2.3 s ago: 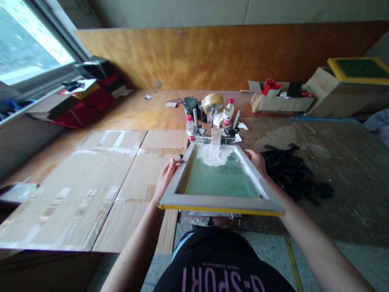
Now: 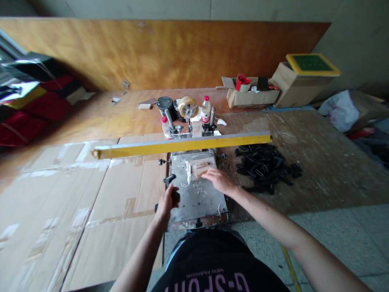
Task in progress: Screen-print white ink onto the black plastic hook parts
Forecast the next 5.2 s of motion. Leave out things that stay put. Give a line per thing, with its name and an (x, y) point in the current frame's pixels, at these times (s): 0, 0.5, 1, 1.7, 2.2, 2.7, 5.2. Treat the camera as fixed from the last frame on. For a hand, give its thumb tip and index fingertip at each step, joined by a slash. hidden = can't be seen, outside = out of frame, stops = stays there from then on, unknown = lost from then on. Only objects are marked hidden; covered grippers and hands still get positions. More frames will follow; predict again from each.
screen printing frame with green mesh: (185, 144) (185, 144) (194, 181) (195, 186) (198, 186) (205, 149) (207, 181)
small wooden squeegee: (197, 129) (197, 129) (197, 129) (193, 172) (191, 150) (191, 136) (191, 136)
black plastic hook: (172, 187) (144, 199) stops
black plastic hook: hidden (212, 165) hidden hidden hidden (199, 169) (130, 209)
left hand: (171, 185)/(176, 191) (145, 170)/(149, 173) (154, 172)/(164, 171) (171, 185)/(171, 180) (166, 183)/(166, 177) (158, 157)/(166, 156) (157, 175)/(165, 173)
right hand: (212, 176)/(205, 176) (215, 169)/(213, 166) (217, 156)/(215, 155) (202, 171)/(200, 174) (195, 154)/(191, 146) (207, 169)/(205, 164) (221, 147)/(219, 144)

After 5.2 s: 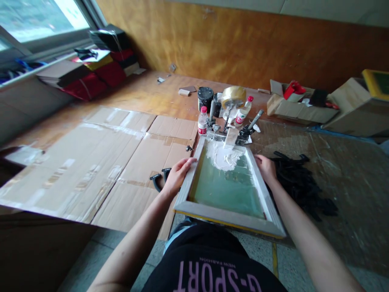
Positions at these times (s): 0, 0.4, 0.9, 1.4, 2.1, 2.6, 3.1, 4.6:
screen printing frame with green mesh: (226, 182) (219, 180) (219, 182) (236, 158) (220, 144) (220, 144) (223, 178) (239, 159)
small wooden squeegee: (231, 137) (228, 154) (226, 170) (244, 132) stops
black plastic hook: hidden hidden hidden hidden (147, 188) (158, 187) stops
black plastic hook: hidden hidden hidden hidden (271, 184) (235, 167) hidden hidden
left hand: (193, 161)/(196, 161) (195, 174)/(193, 167) (195, 174)/(192, 167) (188, 138)/(196, 139) (150, 187)/(155, 195) (172, 151)/(171, 156) (188, 160)/(195, 160) (185, 138)/(195, 138)
right hand: (254, 154)/(253, 149) (225, 157)/(224, 157) (222, 171)/(219, 171) (259, 143)/(258, 140) (271, 182)/(266, 182) (232, 168)/(232, 165) (253, 160)/(250, 161) (255, 148)/(254, 144)

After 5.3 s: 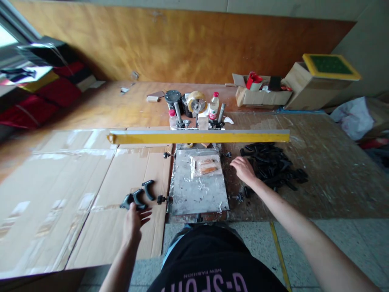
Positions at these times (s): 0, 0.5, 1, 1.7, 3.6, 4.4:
screen printing frame with green mesh: (199, 137) (199, 137) (199, 177) (201, 180) (211, 138) (205, 180)
small wooden squeegee: (203, 123) (203, 123) (203, 123) (192, 163) (194, 130) (194, 130)
black plastic hook: (238, 165) (208, 163) hidden hidden (115, 219) (113, 221)
left hand: (139, 204)/(148, 206) (137, 184)/(136, 196) (157, 168)/(168, 166) (174, 184)/(173, 178) (127, 205)/(126, 219) (163, 173)/(170, 169)
right hand: (233, 169)/(227, 169) (213, 166)/(209, 163) unknown

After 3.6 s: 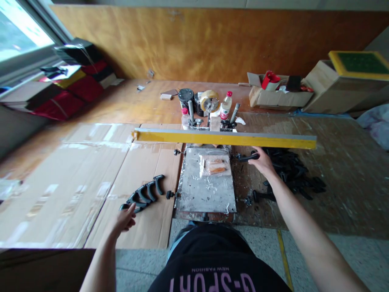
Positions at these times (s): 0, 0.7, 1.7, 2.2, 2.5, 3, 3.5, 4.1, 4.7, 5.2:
screen printing frame with green mesh: (222, 138) (213, 180) (211, 179) (218, 158) (174, 132) stops
small wooden squeegee: (215, 124) (215, 124) (211, 168) (212, 127) stops
black plastic hook: (151, 190) (151, 190) (151, 190) (151, 190) (151, 190) (151, 190) (145, 185) (142, 176) (136, 174) (137, 175)
black plastic hook: (143, 195) (143, 195) (143, 195) (143, 195) (143, 195) (143, 195) (143, 195) (137, 182) (130, 177) (130, 176)
black plastic hook: (136, 200) (136, 200) (136, 200) (136, 200) (136, 200) (136, 200) (136, 200) (129, 188) (121, 181) (121, 178)
black plastic hook: (128, 208) (126, 209) (126, 209) (126, 209) (126, 209) (126, 209) (126, 209) (119, 196) (115, 188) (111, 182)
black plastic hook: (248, 157) hidden hidden hidden (209, 164) (107, 232) (110, 220) (104, 204) (101, 195) (97, 187)
left hand: (140, 196)/(138, 210) (175, 169)/(181, 167) (184, 180)/(182, 174) (163, 147)/(175, 147) (177, 155)/(186, 157) (121, 221)/(136, 225) (125, 216)/(134, 225) (121, 201)/(128, 209) unknown
right hand: (248, 161)/(248, 150) (239, 150)/(236, 145) (211, 168)/(208, 168) unknown

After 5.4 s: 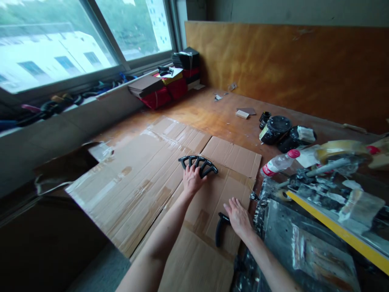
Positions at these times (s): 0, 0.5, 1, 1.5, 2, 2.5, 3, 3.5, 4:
screen printing frame with green mesh: (346, 223) (346, 223) (346, 223) (346, 223) (346, 223) outside outside outside outside
small wooden squeegee: (360, 209) (360, 209) (360, 209) (360, 209) (360, 209) (360, 209) (365, 261) outside outside
black plastic hook: (210, 170) (218, 143) (221, 146) stops
black plastic hook: (203, 165) (213, 141) (217, 145) stops
black plastic hook: (197, 163) (208, 138) (212, 145) stops
black plastic hook: (190, 162) (203, 138) (206, 143) stops
black plastic hook: (183, 162) (197, 138) (200, 143) stops
black plastic hook: hidden hidden hidden outside (360, 288) hidden hidden hidden hidden
left hand: (206, 178)/(200, 169) (214, 149)/(207, 141) (203, 178)/(197, 171) (212, 217)/(202, 206) (323, 251)/(303, 227) (337, 274)/(317, 256) (281, 259)/(266, 233) (283, 262)/(266, 235) (348, 263)/(328, 241)
right hand: (225, 206)/(229, 200) (225, 207)/(227, 201) (282, 256)/(270, 246) outside (336, 276)/(318, 258) outside (339, 251)/(332, 246) (348, 288)/(336, 282) outside

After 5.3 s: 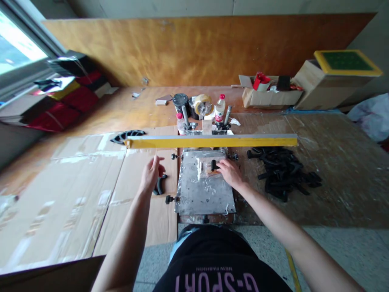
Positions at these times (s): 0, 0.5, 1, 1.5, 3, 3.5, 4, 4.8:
screen printing frame with green mesh: (210, 141) (211, 182) (210, 181) (211, 183) (208, 145) (218, 142) (213, 181) (211, 182)
small wooden squeegee: (207, 127) (207, 127) (207, 156) (205, 168) (209, 128) (209, 128) (209, 128) (208, 166)
black plastic hook: (216, 165) hidden hidden hidden (143, 193) stops
black plastic hook: hidden hidden hidden hidden (262, 172) (208, 165) hidden hidden
left hand: (158, 153)/(166, 158) (172, 171)/(179, 168) (182, 181)/(181, 176) (182, 181)/(181, 176) (147, 189)/(147, 198) (159, 140)/(171, 142) (172, 170)/(179, 167) (181, 180)/(180, 174)
right hand: (220, 169)/(219, 168) (232, 151)/(230, 147) (209, 159)/(208, 159) (210, 169)/(208, 170) (258, 173)/(257, 172) (212, 169)/(208, 166) unknown

